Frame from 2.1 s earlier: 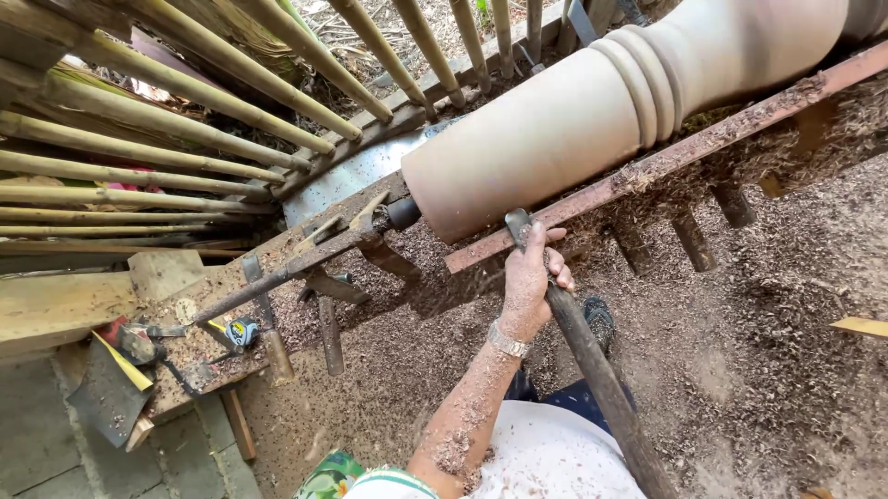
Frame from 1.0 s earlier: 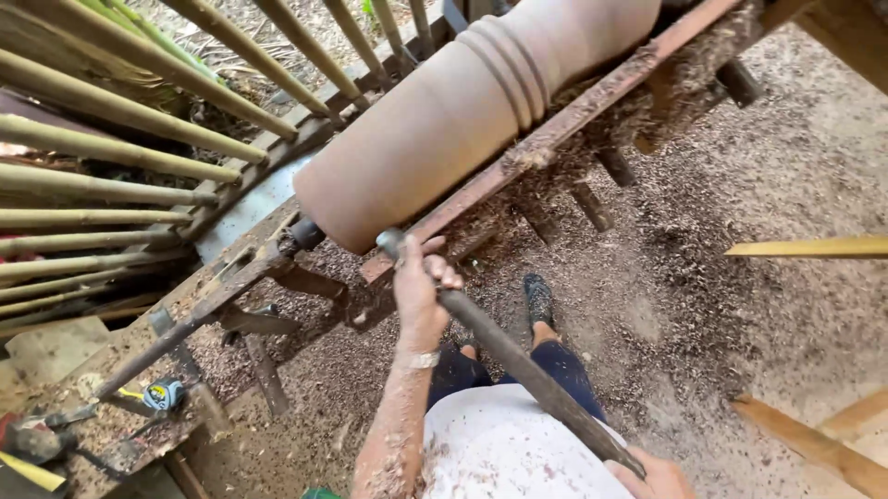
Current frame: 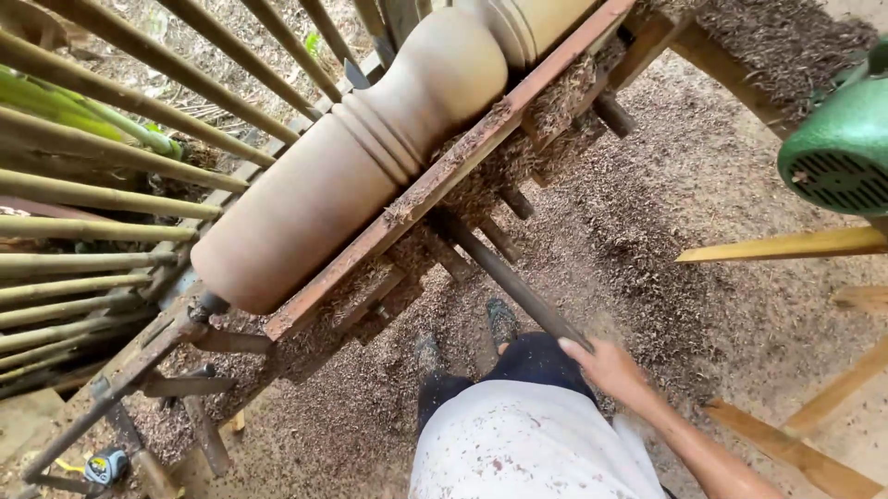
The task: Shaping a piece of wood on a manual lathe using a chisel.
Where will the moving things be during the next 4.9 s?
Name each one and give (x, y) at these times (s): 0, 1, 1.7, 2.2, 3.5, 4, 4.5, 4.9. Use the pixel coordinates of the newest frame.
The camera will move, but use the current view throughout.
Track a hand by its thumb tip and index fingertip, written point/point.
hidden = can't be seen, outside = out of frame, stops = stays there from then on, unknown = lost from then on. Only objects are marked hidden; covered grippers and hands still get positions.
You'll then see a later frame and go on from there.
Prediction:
dark round-handled turning gouge: (506, 281) (468, 241) stops
chisel with long silver shaft: (612, 114) (612, 114) (647, 176) (656, 252) (632, 120) (627, 126) stops
slim brown-handled chisel: (497, 238) (497, 238) (497, 238) (497, 238) (497, 238) (507, 232) (607, 334) (604, 334)
left hand: (376, 477)/(382, 479) (397, 425)/(411, 429) (410, 429)/(424, 445) (408, 354)/(415, 359) (425, 443)/(437, 447) (412, 408)/(421, 412) (421, 424)/(431, 433) (414, 399)/(419, 400)
right hand: (565, 345)/(580, 359) (528, 191)/(525, 191) (699, 253)/(710, 245) (700, 352)/(711, 357) (633, 150)/(639, 139) (513, 247)/(516, 252) (686, 439)/(695, 428) (679, 442)/(690, 430)

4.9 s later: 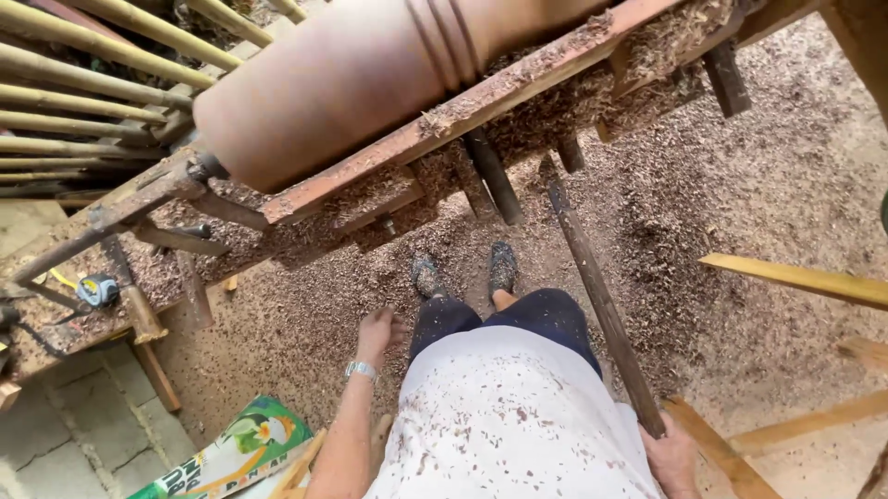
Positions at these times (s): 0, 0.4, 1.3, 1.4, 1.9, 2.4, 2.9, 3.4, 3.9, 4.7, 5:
slim brown-handled chisel: (601, 298) (535, 160) (524, 159) stops
black-handled flat chisel: (569, 151) (569, 151) (572, 142) (579, 185) (627, 256) (605, 222) (569, 120) (549, 136) stops
wide gouge with thick dark handle: (472, 186) (472, 186) (472, 186) (472, 186) (472, 186) (472, 186) (472, 186) (472, 186) (476, 213) (514, 347) (468, 327)
left hand: (390, 309)/(395, 311) (387, 344)/(395, 348) (378, 349)/(387, 352) (380, 346)/(388, 349) (391, 314)/(399, 320) (395, 366)/(405, 377) (391, 355)/(399, 359) (390, 382)/(401, 390) (372, 328)/(381, 333) (389, 284)/(407, 274) (369, 249)/(392, 255)
right hand: (634, 419)/(649, 412) (539, 215)/(551, 215) (570, 177)/(586, 146) (591, 249)/(607, 221) (633, 372)/(646, 370) (615, 318)/(630, 306) (557, 171)/(569, 164) (530, 183)/(549, 167) (483, 266)/(498, 237) (521, 450)/(552, 436) (518, 437)/(538, 411)

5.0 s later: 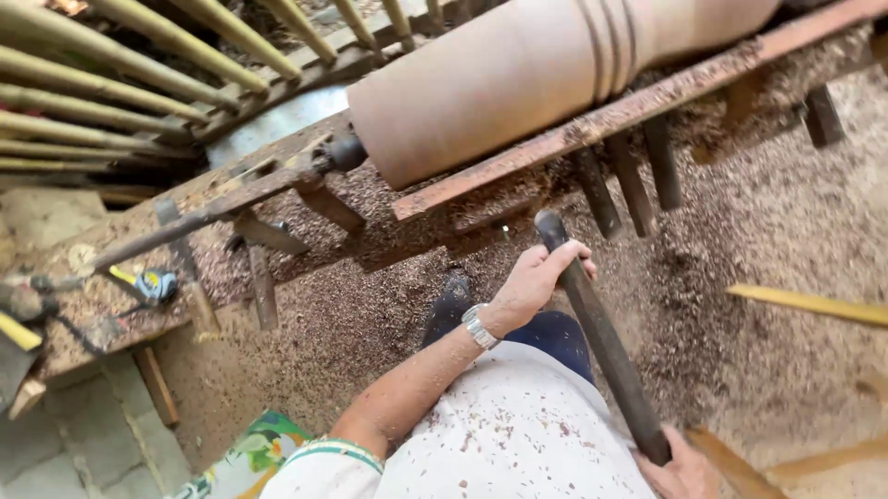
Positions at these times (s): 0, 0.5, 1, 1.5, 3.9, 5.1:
wide gouge with thick dark handle: (602, 340) (578, 295) (574, 295) (569, 298) (550, 307) (543, 308)
left hand: (573, 248)/(587, 257) (495, 177)/(520, 190) (491, 169)/(521, 184) (484, 169)/(514, 186) (468, 176)/(498, 196) (458, 180)/(491, 199)
right hand: (636, 458)/(653, 432) (658, 411)/(652, 393) (647, 412)/(647, 399) (641, 415)/(641, 399) (636, 446)/(620, 424) (610, 422)/(610, 406)

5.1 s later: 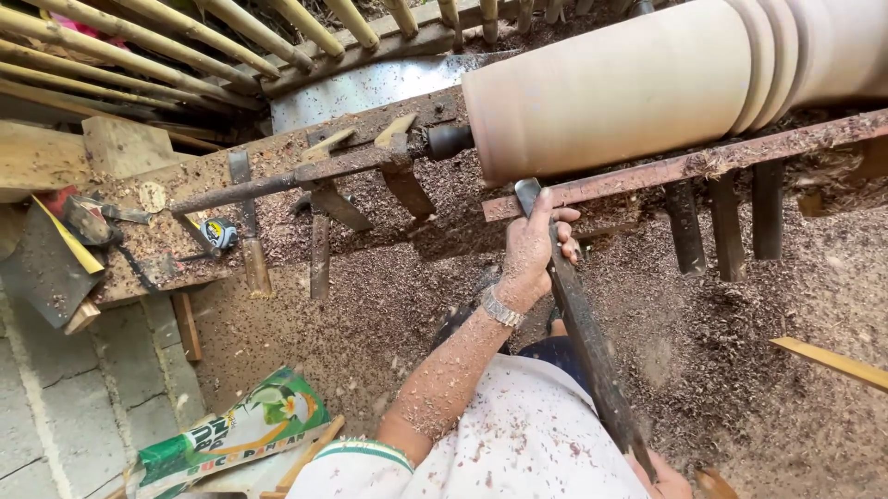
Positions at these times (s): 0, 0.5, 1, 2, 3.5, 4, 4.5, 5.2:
wide gouge with thick dark handle: (584, 330) (581, 332) (577, 333) (570, 332) (556, 329) (569, 331) (651, 335) (662, 334)
left hand: (543, 192)/(573, 217) (539, 192)/(567, 218) (535, 193)/(563, 218) (526, 194)/(552, 218) (508, 193)/(539, 220) (521, 191)/(549, 216) (670, 187)/(691, 206) (680, 179)/(699, 196)

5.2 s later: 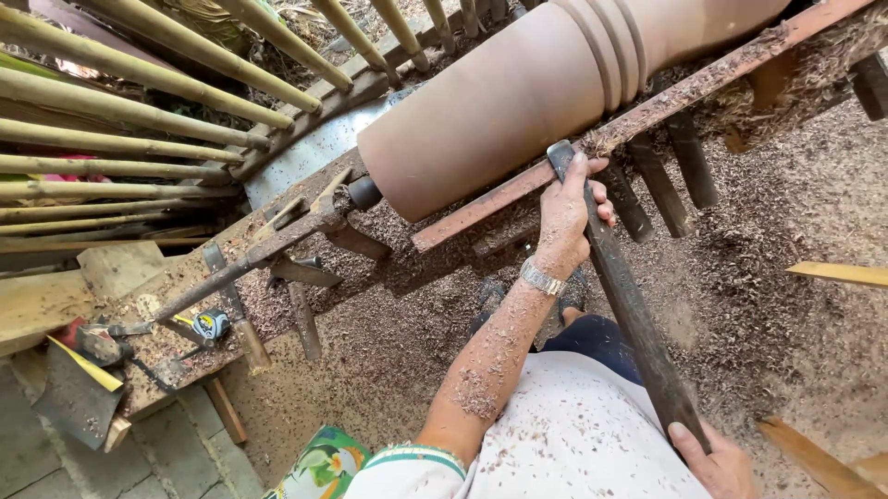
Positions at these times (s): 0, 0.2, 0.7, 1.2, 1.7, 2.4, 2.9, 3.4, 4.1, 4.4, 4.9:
wide gouge with thick dark handle: (627, 298) (627, 297) (624, 301) (618, 303) (613, 304) (609, 308) (606, 310) (603, 310) (599, 311) stops
left hand: (577, 155)/(605, 164) (577, 155)/(604, 164) (574, 159)/(601, 166) (566, 163)/(595, 169) (559, 166)/(588, 172) (554, 169)/(582, 177) (551, 171)/(579, 181) (546, 174)/(574, 182) (539, 174)/(569, 183) (537, 175)/(567, 185) (533, 180)/(562, 189)
right hand: (676, 423)/(680, 412) (677, 424)/(681, 414) (675, 427)/(677, 415) (670, 425)/(673, 414) (667, 426)/(670, 414) (662, 426)/(667, 413) (661, 426)/(663, 416) (658, 427)/(660, 417) stops

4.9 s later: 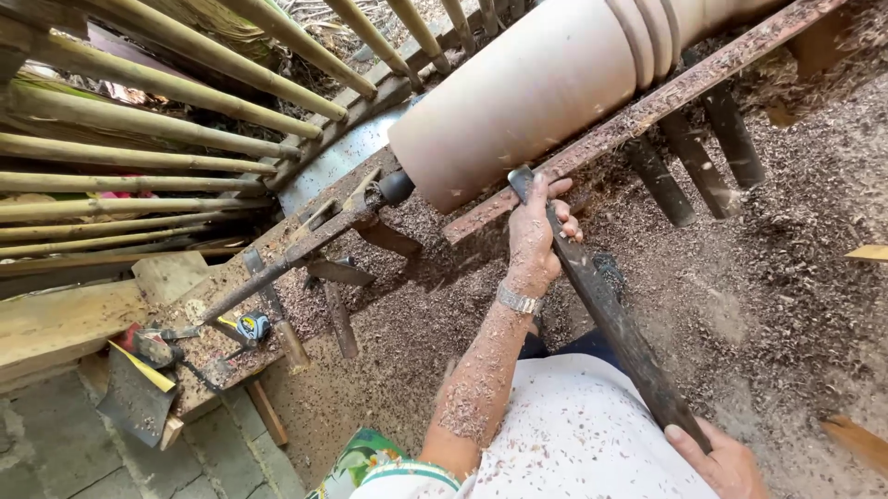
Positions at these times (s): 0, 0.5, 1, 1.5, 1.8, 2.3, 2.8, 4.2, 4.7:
wide gouge with thick dark handle: (608, 310) (606, 311) (604, 314) (602, 314) (602, 315) (599, 317) (597, 318) (592, 323) (588, 322)
left hand: (538, 178)/(569, 186) (536, 179)/(567, 185) (534, 180)/(566, 189) (532, 180)/(564, 191) (530, 183)/(562, 193) (526, 186)/(559, 196) (522, 186)/(556, 197) (515, 191)/(549, 204) (508, 193)/(543, 205)

